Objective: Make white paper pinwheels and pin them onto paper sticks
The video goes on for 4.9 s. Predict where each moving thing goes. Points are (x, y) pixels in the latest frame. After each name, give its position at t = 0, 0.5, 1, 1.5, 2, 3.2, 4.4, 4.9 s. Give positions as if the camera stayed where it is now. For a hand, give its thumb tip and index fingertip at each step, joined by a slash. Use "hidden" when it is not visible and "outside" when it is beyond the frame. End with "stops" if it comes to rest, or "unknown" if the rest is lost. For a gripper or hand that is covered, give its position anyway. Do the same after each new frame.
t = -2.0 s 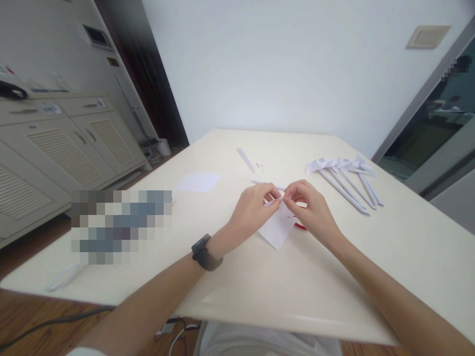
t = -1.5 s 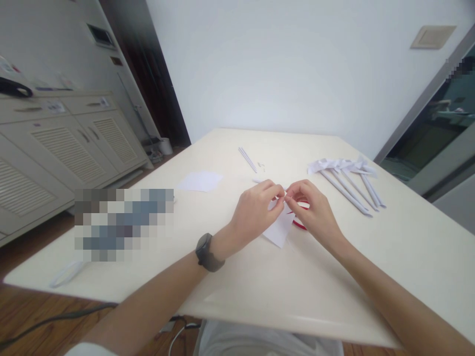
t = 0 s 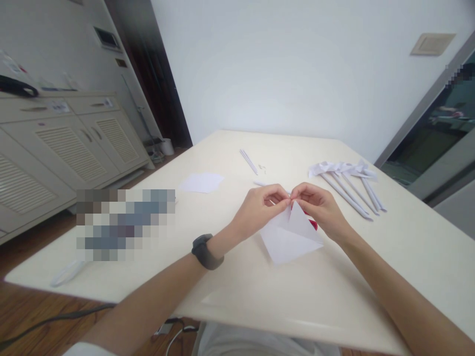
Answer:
white paper square with diagonal slits: (289, 230) (290, 228) (280, 224) (278, 219) (273, 207) (275, 214) (275, 211) (272, 222)
red-handled scissors: (312, 223) (312, 223) (312, 223) (312, 223) (292, 206) (291, 194) (300, 192) (302, 225)
left hand: (291, 200)/(292, 205) (290, 198)/(295, 203) (290, 198)/(296, 198) (283, 196)/(288, 198) (277, 186)/(278, 188) (279, 191)/(279, 189) (280, 187)/(278, 189) (282, 198)/(278, 194)
right hand: (294, 201)/(295, 202) (295, 197)/(295, 199) (296, 197)/(297, 202) (300, 193)/(300, 197) (296, 209)/(303, 210) (292, 205)/(299, 196) (293, 199)/(302, 198) (302, 221)/(305, 220)

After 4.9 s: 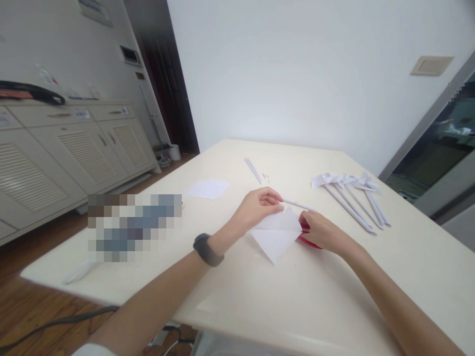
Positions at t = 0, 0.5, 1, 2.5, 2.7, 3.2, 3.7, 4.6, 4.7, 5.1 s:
white paper square with diagonal slits: (275, 231) (276, 238) (281, 240) (283, 240) (282, 234) (296, 224) (294, 235) (288, 234) stops
red-handled scissors: (304, 235) (318, 240) stops
left hand: (285, 208)/(282, 203) (287, 216)/(284, 209) (285, 214)/(287, 208) (288, 230)/(291, 214) (288, 222)/(290, 207) (289, 218)/(291, 210) (295, 214)/(296, 213) (293, 209)/(291, 212) stops
right hand: (305, 231)/(308, 231) (303, 206)/(299, 207) (285, 219)/(284, 213) (291, 212)/(288, 220) (295, 208)/(290, 210) (304, 209)/(305, 216) (300, 207)/(299, 211) (298, 209)/(295, 211) (298, 209)/(296, 211) (299, 210)/(291, 211)

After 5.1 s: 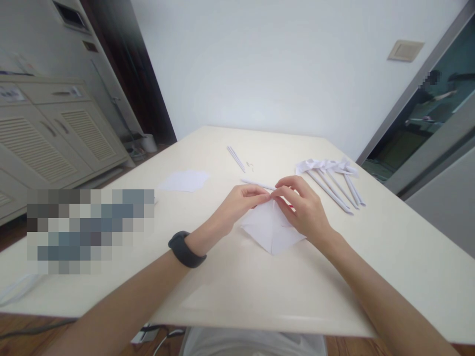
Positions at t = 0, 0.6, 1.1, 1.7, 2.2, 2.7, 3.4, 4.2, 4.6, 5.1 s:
white paper square with diagonal slits: (272, 222) (273, 219) (268, 226) (266, 225) (266, 224) (271, 223) (271, 220) (278, 213) (284, 231) (276, 227)
left hand: (272, 195)/(273, 201) (271, 195)/(272, 197) (274, 202)/(274, 206) (272, 202)/(272, 201) (274, 202)/(272, 204) (272, 200)/(269, 201) (269, 200)/(272, 203) (277, 198)/(278, 201) (284, 206)/(282, 205) (277, 199)/(278, 200)
right hand: (281, 197)/(273, 199) (284, 196)/(270, 197) (277, 201)/(276, 201) (279, 200)/(275, 203) (277, 200)/(276, 204) (279, 198)/(277, 200) (279, 200)/(281, 204) (291, 183)/(289, 190) (285, 206)/(288, 204) (282, 200)/(282, 198)

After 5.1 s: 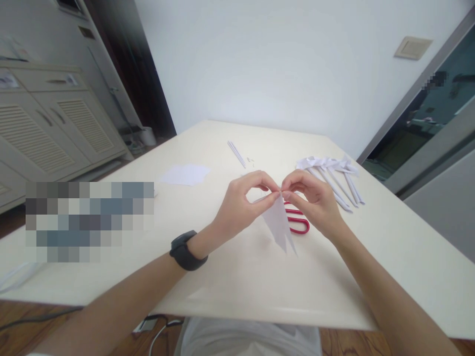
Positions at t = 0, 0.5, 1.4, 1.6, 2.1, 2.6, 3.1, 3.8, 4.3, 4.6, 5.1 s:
white paper square with diagonal slits: (278, 222) (281, 231) (270, 223) (273, 222) (266, 215) (267, 220) (253, 218) (254, 212) (249, 206) (252, 206) (252, 211)
red-handled scissors: (293, 218) (293, 218) (293, 218) (293, 218) (293, 218) (293, 218) (293, 218) (282, 214) (281, 206) (302, 166) (288, 182)
left hand: (279, 194)/(280, 195) (283, 197)/(285, 198) (279, 192)/(283, 194) (280, 192)/(283, 193) (279, 191)/(282, 191) (280, 193)/(280, 194) (277, 194)/(276, 195) (273, 187)/(273, 188) (264, 177)/(265, 177) (270, 180)/(272, 182) (277, 190)/(279, 191)
right hand: (284, 195)/(284, 193) (288, 197)/(287, 200) (285, 188)/(285, 191) (286, 188)/(285, 190) (284, 189)/(284, 191) (283, 191)/(284, 195) (277, 193)/(280, 193) (285, 208)/(287, 206) (285, 208)/(288, 206) (302, 177)/(303, 168) (279, 203)/(293, 180)

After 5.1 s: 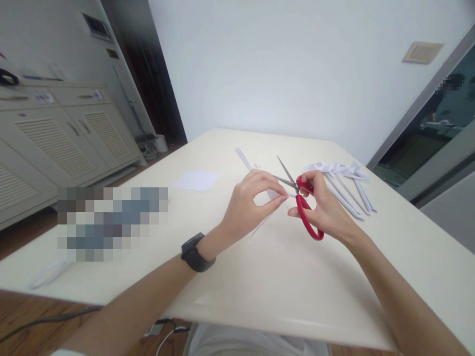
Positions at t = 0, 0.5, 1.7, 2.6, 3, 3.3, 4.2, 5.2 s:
left hand: (286, 197)/(288, 198) (286, 195)/(289, 191) (282, 191)/(283, 192) (283, 190)/(284, 191) (281, 189)/(285, 188) stops

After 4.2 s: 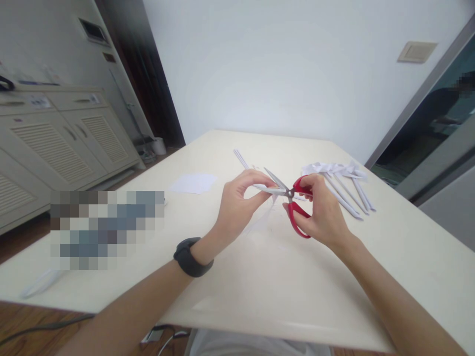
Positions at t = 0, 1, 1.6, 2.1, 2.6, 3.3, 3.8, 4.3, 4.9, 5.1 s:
white paper square with diagonal slits: (261, 216) (259, 217) (259, 217) (271, 224) (277, 241) (270, 237) (274, 230) (279, 232) (278, 229) (276, 216)
red-handled scissors: (290, 194) (290, 193) (295, 191) (289, 207) (298, 220) (306, 235) stops
left hand: (277, 191)/(278, 191) (274, 190)/(278, 189) (276, 188)/(279, 187) (276, 192)/(276, 193) (282, 208)/(279, 207) (277, 206)/(275, 204) (276, 201)/(275, 198) (279, 201)/(276, 199) (283, 221)/(289, 214) (278, 206)/(279, 200)
right hand: (292, 207)/(299, 191) (293, 205)/(300, 191) (292, 202)/(304, 192) (294, 212)/(296, 208) (297, 222)/(300, 220) (279, 207)/(281, 203) (279, 209)/(277, 203) (285, 201)/(281, 205) (286, 200)/(281, 202) (297, 188)/(293, 188)

